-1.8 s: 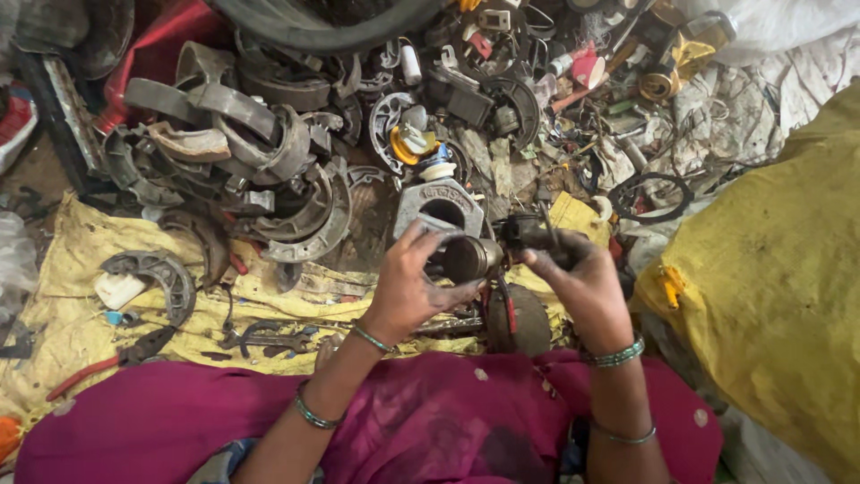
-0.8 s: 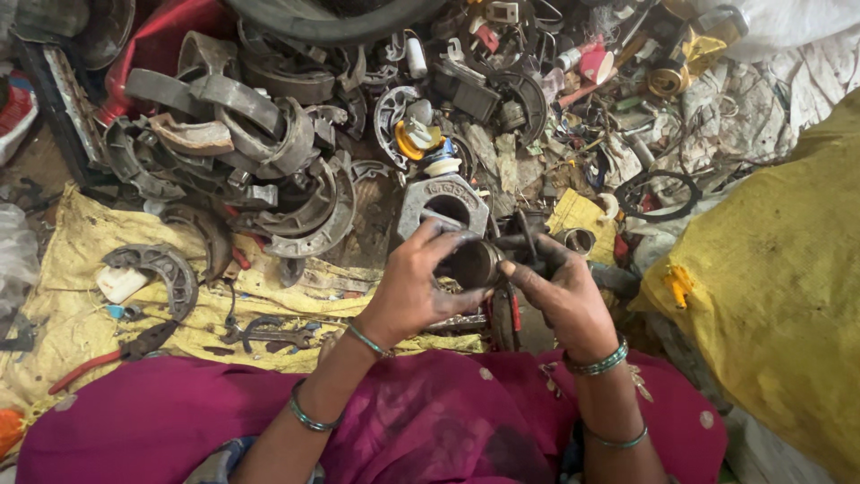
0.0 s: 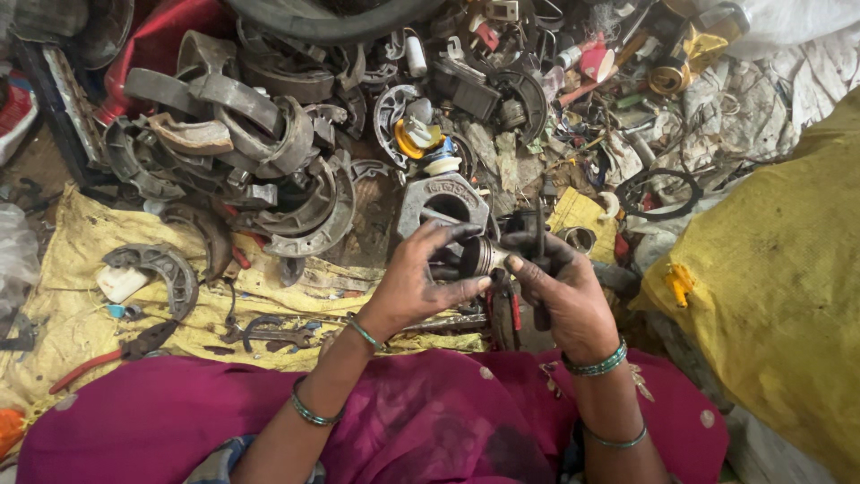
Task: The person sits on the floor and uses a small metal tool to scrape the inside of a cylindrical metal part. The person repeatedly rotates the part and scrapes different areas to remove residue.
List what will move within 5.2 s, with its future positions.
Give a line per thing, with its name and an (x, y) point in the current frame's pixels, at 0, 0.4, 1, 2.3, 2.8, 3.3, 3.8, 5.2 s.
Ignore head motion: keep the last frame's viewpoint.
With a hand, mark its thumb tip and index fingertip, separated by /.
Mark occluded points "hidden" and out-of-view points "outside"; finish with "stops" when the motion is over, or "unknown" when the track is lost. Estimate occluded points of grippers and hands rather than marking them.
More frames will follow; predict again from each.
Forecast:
cylindrical metal piston: (484, 258) (483, 255) (476, 248) (453, 244) (455, 244) (453, 246) (455, 247) (503, 256)
thin metal scraping tool: (540, 237) (536, 238) (515, 237) (493, 260) (491, 256) (490, 250) (492, 249) (556, 250)
left hand: (488, 290)/(471, 229) (485, 284)/(472, 234) (480, 282)/(463, 232) (474, 271)/(450, 221) (471, 272)/(450, 223) (472, 271)/(451, 224) (474, 273)/(454, 221) (487, 282)/(483, 233)
right hand: (513, 261)/(506, 240) (505, 267)/(506, 241) (522, 256)/(523, 219) (514, 282)/(508, 256) (511, 282)/(504, 255) (510, 280)/(501, 246) (511, 275)/(505, 244) (534, 264)/(527, 263)

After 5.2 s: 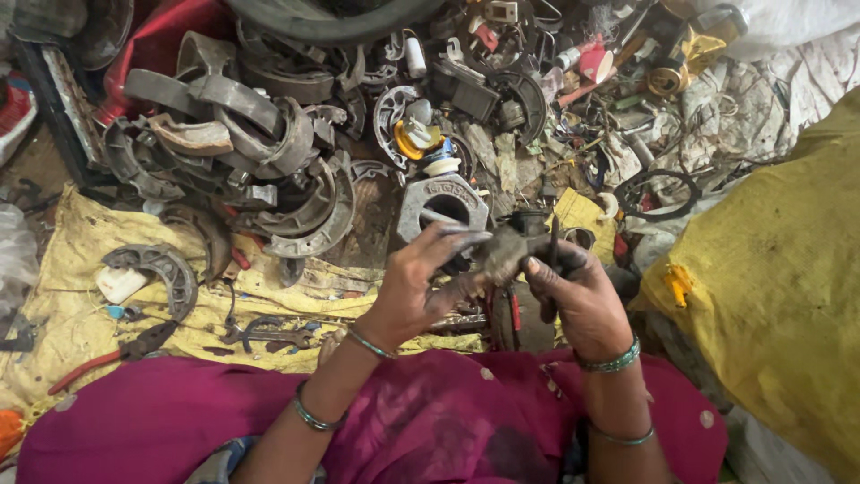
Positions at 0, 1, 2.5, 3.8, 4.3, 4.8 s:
cylindrical metal piston: (501, 255) (501, 287) (439, 229) (445, 232) (451, 237) (469, 256)
thin metal scraping tool: (554, 249) (544, 262) (469, 265) (476, 263) (488, 251) (548, 243)
left hand: (486, 281)/(482, 232) (469, 275)/(459, 251) (434, 246)/(437, 218) (450, 249)/(442, 215) (460, 253)/(449, 216) (450, 248)/(464, 236)
right hand: (532, 263)/(525, 262) (528, 273)/(519, 272) (483, 285)/(488, 270) (485, 279)/(493, 279) (499, 276)/(510, 274) (519, 261)/(523, 236)

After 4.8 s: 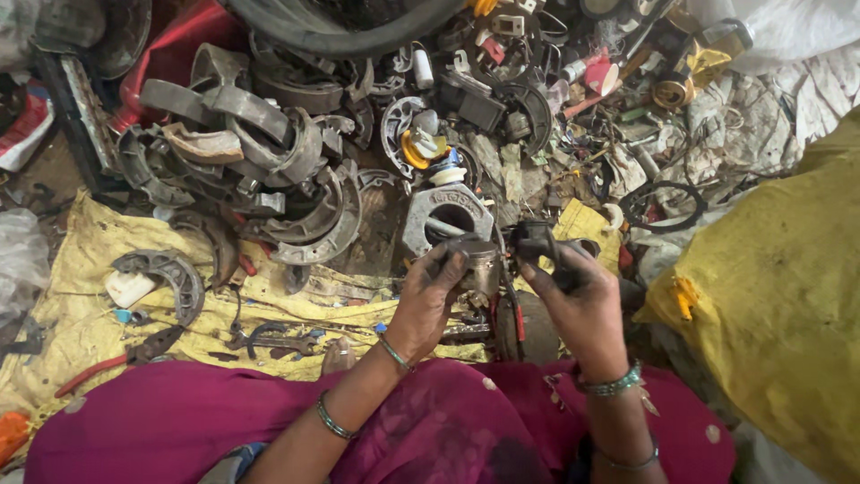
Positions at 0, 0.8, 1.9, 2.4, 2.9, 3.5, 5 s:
cylindrical metal piston: (476, 263) (473, 279) (465, 250) (420, 273) (399, 259) (355, 235) (317, 224)
thin metal scraping tool: (554, 251) (522, 270) (544, 236) hidden hidden hidden hidden
long red-handled pliers: (511, 302) (511, 302) (511, 302) (511, 302) (511, 302) (459, 317) (279, 329)
left hand: (457, 256)/(471, 244) (452, 246)/(476, 248) (460, 247)/(466, 228) (419, 267)/(422, 251) (394, 253)/(393, 232) (349, 229)/(353, 210) (296, 195)/(311, 206)
right hand: (525, 269)/(529, 244) (510, 273)/(516, 258) (559, 261)/(562, 254) (569, 242)/(569, 241) (499, 272)/(519, 265) (500, 267)/(499, 278) (422, 352)/(411, 320)

